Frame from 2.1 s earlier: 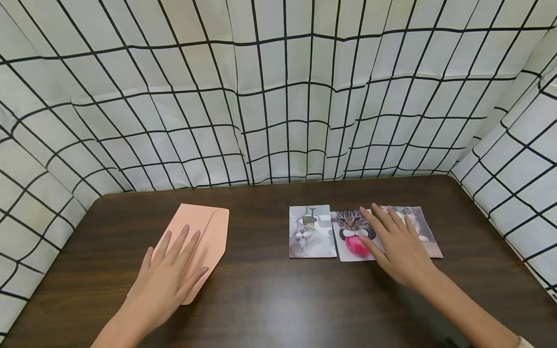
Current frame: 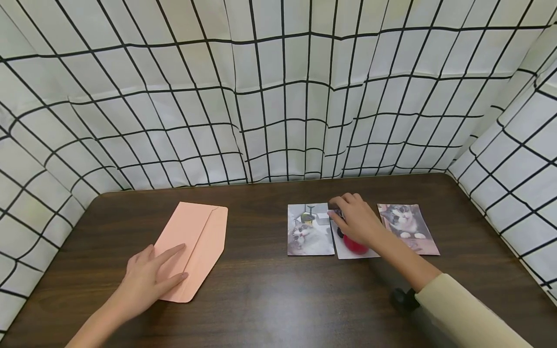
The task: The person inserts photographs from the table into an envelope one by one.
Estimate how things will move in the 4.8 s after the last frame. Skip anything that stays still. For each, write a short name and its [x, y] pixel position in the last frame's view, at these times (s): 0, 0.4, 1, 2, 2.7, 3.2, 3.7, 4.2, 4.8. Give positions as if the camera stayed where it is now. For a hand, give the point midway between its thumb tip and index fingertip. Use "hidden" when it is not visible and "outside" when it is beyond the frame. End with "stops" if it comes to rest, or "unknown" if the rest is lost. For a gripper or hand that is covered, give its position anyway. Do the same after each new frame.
pink envelope: [190, 248] [193, 250] [196, 251] [197, 248] [198, 246] [199, 241] [200, 234] [203, 231] [208, 226]
left hand: [177, 259] [175, 260] [176, 264] [175, 264] [175, 261] [177, 256] [178, 251] [181, 249] [189, 242]
right hand: [319, 208] [316, 208] [314, 208] [315, 202] stops

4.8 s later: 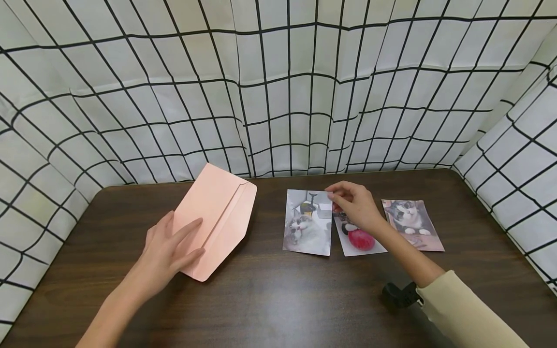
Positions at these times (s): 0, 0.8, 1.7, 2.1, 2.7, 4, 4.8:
pink envelope: [211, 221] [221, 214] [234, 207] [238, 205] [241, 201] stops
photo of white and grey cat: [308, 222] [305, 223] [300, 222] [299, 222] [293, 220] [276, 214] [270, 215]
left hand: [192, 237] [202, 230] [216, 223] [220, 219] [223, 216] stops
right hand: [317, 194] [316, 194] [311, 194] [311, 192] [306, 189] [297, 190] [291, 194]

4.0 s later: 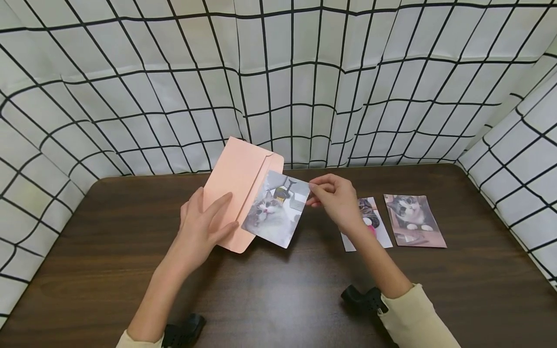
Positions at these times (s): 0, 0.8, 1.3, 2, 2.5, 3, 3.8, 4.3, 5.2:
pink envelope: [241, 193] [243, 194] [245, 194] [247, 194] [250, 195] [252, 196] [263, 200] [267, 202] [270, 203]
photo of white and grey cat: [277, 209] [270, 210] [268, 211] [262, 215] [261, 217] [261, 218] [262, 223] stops
left hand: [223, 210] [225, 212] [227, 212] [230, 213] [231, 213] [233, 214] [239, 219] [242, 221] [245, 221]
right hand: [299, 185] [292, 189] [288, 190] [282, 194] [279, 196] [275, 198] [272, 199] [273, 198] [275, 195]

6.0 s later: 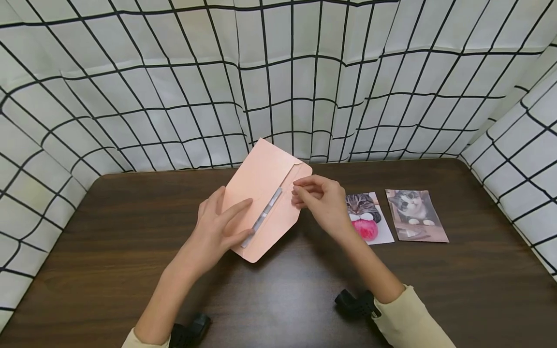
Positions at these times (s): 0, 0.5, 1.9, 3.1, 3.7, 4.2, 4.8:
pink envelope: [265, 199] [261, 197] [256, 191] [260, 196] stops
photo of white and grey cat: [262, 217] [259, 215] [257, 207] [261, 211] stops
right hand: [282, 188] [294, 187] [326, 178] [351, 175] [358, 180] [362, 186] [362, 194]

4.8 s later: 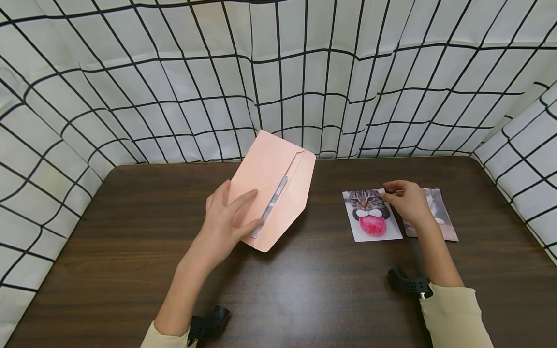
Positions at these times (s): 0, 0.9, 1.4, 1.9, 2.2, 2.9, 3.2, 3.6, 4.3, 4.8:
photo of tabby cat with pink ball: [372, 215] [369, 215] [367, 217] [364, 217] [363, 216] [360, 214] [358, 213] [356, 210] [353, 208] [349, 207]

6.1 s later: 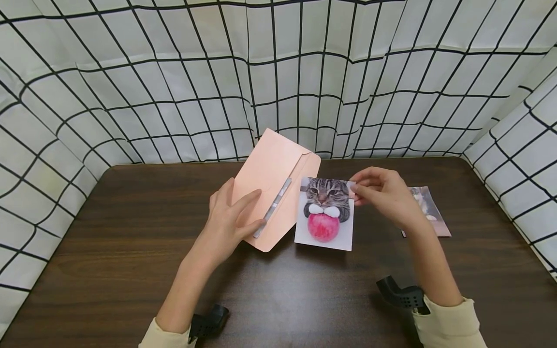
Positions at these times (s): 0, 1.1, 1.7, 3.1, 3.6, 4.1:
pink envelope: [275, 189] [279, 190] [280, 191] [284, 191] [286, 193] [289, 194]
photo of white and grey cat: [273, 207] [274, 215] [264, 234] hidden hidden hidden
photo of tabby cat with pink ball: [326, 214] [311, 214] [301, 210] [293, 212] stops
left hand: [251, 208] [256, 211] [256, 212] [259, 213] [261, 213] [264, 214]
right hand: [339, 186] [328, 189] [323, 189] [311, 192] [306, 194] [302, 195]

